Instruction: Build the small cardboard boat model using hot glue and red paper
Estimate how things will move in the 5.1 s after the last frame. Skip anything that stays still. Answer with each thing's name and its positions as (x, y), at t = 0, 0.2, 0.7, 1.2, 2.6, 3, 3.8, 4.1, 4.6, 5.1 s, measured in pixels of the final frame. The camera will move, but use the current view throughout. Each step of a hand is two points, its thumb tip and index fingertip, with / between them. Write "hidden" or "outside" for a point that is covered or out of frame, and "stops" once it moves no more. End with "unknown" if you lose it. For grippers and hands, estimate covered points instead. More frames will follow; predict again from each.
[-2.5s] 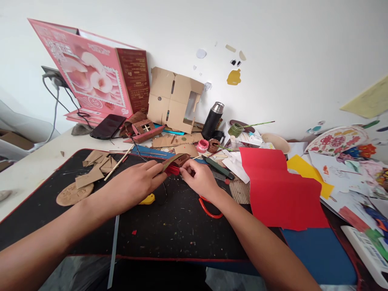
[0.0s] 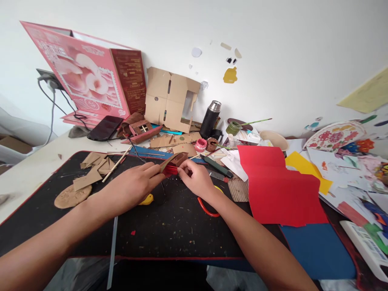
small cardboard boat with red paper: (173, 163) (173, 163) (173, 163) (173, 164) (172, 164) (173, 164) (173, 164) (173, 164) (172, 157) (165, 149)
thin wooden stick: (195, 157) (195, 157) (195, 157) (193, 157) (193, 157) (193, 157) (193, 158) (193, 158) (176, 165) (173, 166)
left hand: (155, 180)/(171, 176) (155, 180)/(169, 178) (153, 181)/(167, 180) (154, 182)/(168, 180) (152, 180)/(170, 176) (153, 180)/(171, 178) (153, 181)/(172, 177) (153, 180)/(171, 178) (160, 171)/(165, 171) (163, 163)/(164, 162)
right hand: (178, 169)/(180, 173) (178, 169)/(181, 173) (178, 170)/(181, 174) (179, 171)/(181, 174) (177, 169)/(181, 174) (177, 170)/(180, 175) (177, 169)/(181, 175) (179, 167)/(182, 173) (186, 159)/(188, 166) (180, 152)/(180, 160)

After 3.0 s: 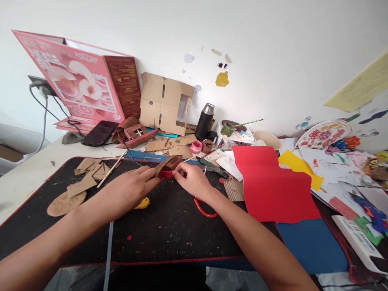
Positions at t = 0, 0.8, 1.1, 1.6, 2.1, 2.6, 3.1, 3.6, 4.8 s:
small cardboard boat with red paper: (169, 167) (169, 167) (169, 166) (167, 159) (161, 153) (165, 158) (165, 160) stops
thin wooden stick: (189, 159) (189, 160) (189, 160) (172, 168) (169, 168) (177, 164) (176, 166) (176, 166) (188, 160)
left hand: (149, 184)/(166, 180) (148, 184)/(167, 180) (149, 184)/(167, 181) (155, 175)/(160, 173) (159, 166)/(160, 165) (158, 159)/(159, 157) (165, 155)/(165, 157) (163, 155)/(163, 157) (164, 159)/(163, 159)
right hand: (173, 173)/(176, 177) (173, 172)/(177, 177) (174, 170)/(178, 175) (181, 161)/(183, 168) (175, 154)/(175, 162) (179, 159)/(180, 167) (179, 160)/(180, 167) (177, 162)/(178, 168) (173, 166)/(174, 171)

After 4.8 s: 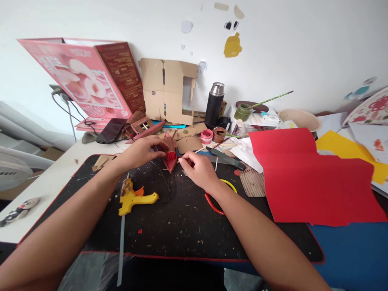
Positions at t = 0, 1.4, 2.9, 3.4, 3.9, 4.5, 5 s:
right hand: (179, 159)/(181, 164) (176, 164)/(178, 168) (175, 166)/(177, 169) (175, 167)/(177, 170) stops

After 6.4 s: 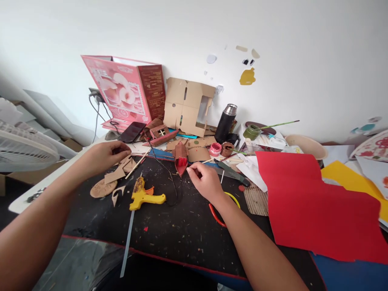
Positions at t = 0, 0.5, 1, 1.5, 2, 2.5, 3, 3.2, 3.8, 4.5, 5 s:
small cardboard boat with red paper: (181, 159) (181, 159) (181, 159) (181, 159) (182, 158) (183, 154) (179, 154) (179, 156) (179, 158) (179, 167) (179, 173)
thin wooden stick: (204, 162) (194, 163) (191, 162) stops
scissors with orange and yellow handles: (216, 209) (216, 209) (211, 197) (212, 200) (217, 194) (222, 182) (217, 178) (214, 182) (215, 182) (211, 195) (207, 196)
left hand: (132, 152)/(129, 154) (131, 166)/(130, 168) (145, 193)/(149, 192) (171, 160)/(176, 144) (179, 161)/(184, 145) (182, 155)/(185, 138) (177, 155)/(181, 132) (176, 156)/(181, 132) (176, 160)/(184, 137) (176, 167)/(187, 141) (176, 172)/(191, 144)
right hand: (189, 168)/(189, 173) (213, 150)/(213, 158) (214, 202)/(213, 193) (221, 209)/(214, 197) (217, 198)/(217, 194) (228, 183)/(221, 185) (229, 176)/(212, 194) (228, 176)/(206, 181) (231, 184)/(202, 176) (195, 195)/(199, 192) (194, 197)/(201, 186)

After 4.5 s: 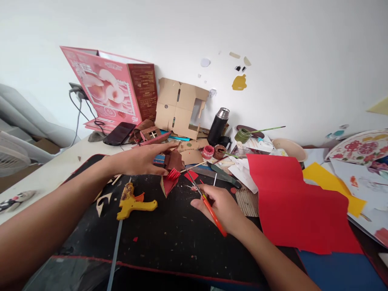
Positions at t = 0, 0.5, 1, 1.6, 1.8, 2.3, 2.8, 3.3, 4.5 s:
small cardboard boat with red paper: (172, 171) (172, 179) (171, 181) (172, 182) (172, 183) (173, 183) (173, 182) (173, 183) (175, 174)
left hand: (169, 172)/(180, 144) (169, 178)/(185, 148) (170, 179)/(185, 151) (171, 181)/(184, 156) (172, 181)/(184, 157) (172, 180)/(185, 156) (173, 180)/(184, 156) (173, 182)/(184, 156) (172, 174)/(183, 152)
right hand: (189, 201)/(192, 197) (187, 202)/(194, 191) (188, 203)/(194, 192) (189, 203)/(196, 196) (190, 203)/(196, 195) (192, 203)/(196, 197) (192, 203)/(196, 198) (194, 202)/(197, 200) (196, 197)/(195, 193)

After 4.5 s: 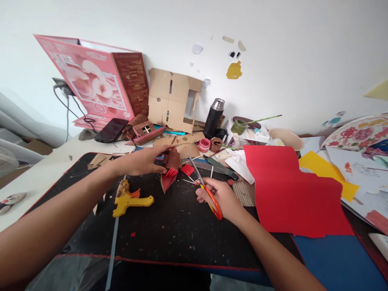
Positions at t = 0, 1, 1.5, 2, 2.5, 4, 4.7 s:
scissors with orange and yellow handles: (205, 188) (202, 171) (204, 177) stops
left hand: (168, 169)/(178, 146) (168, 162)/(167, 158) (168, 166)/(166, 161) stops
right hand: (193, 191)/(192, 186) (195, 165)/(190, 170) (195, 172)/(194, 179) (195, 173)/(195, 180) (195, 173)/(194, 179) (194, 176)/(191, 175) (192, 176)/(190, 174)

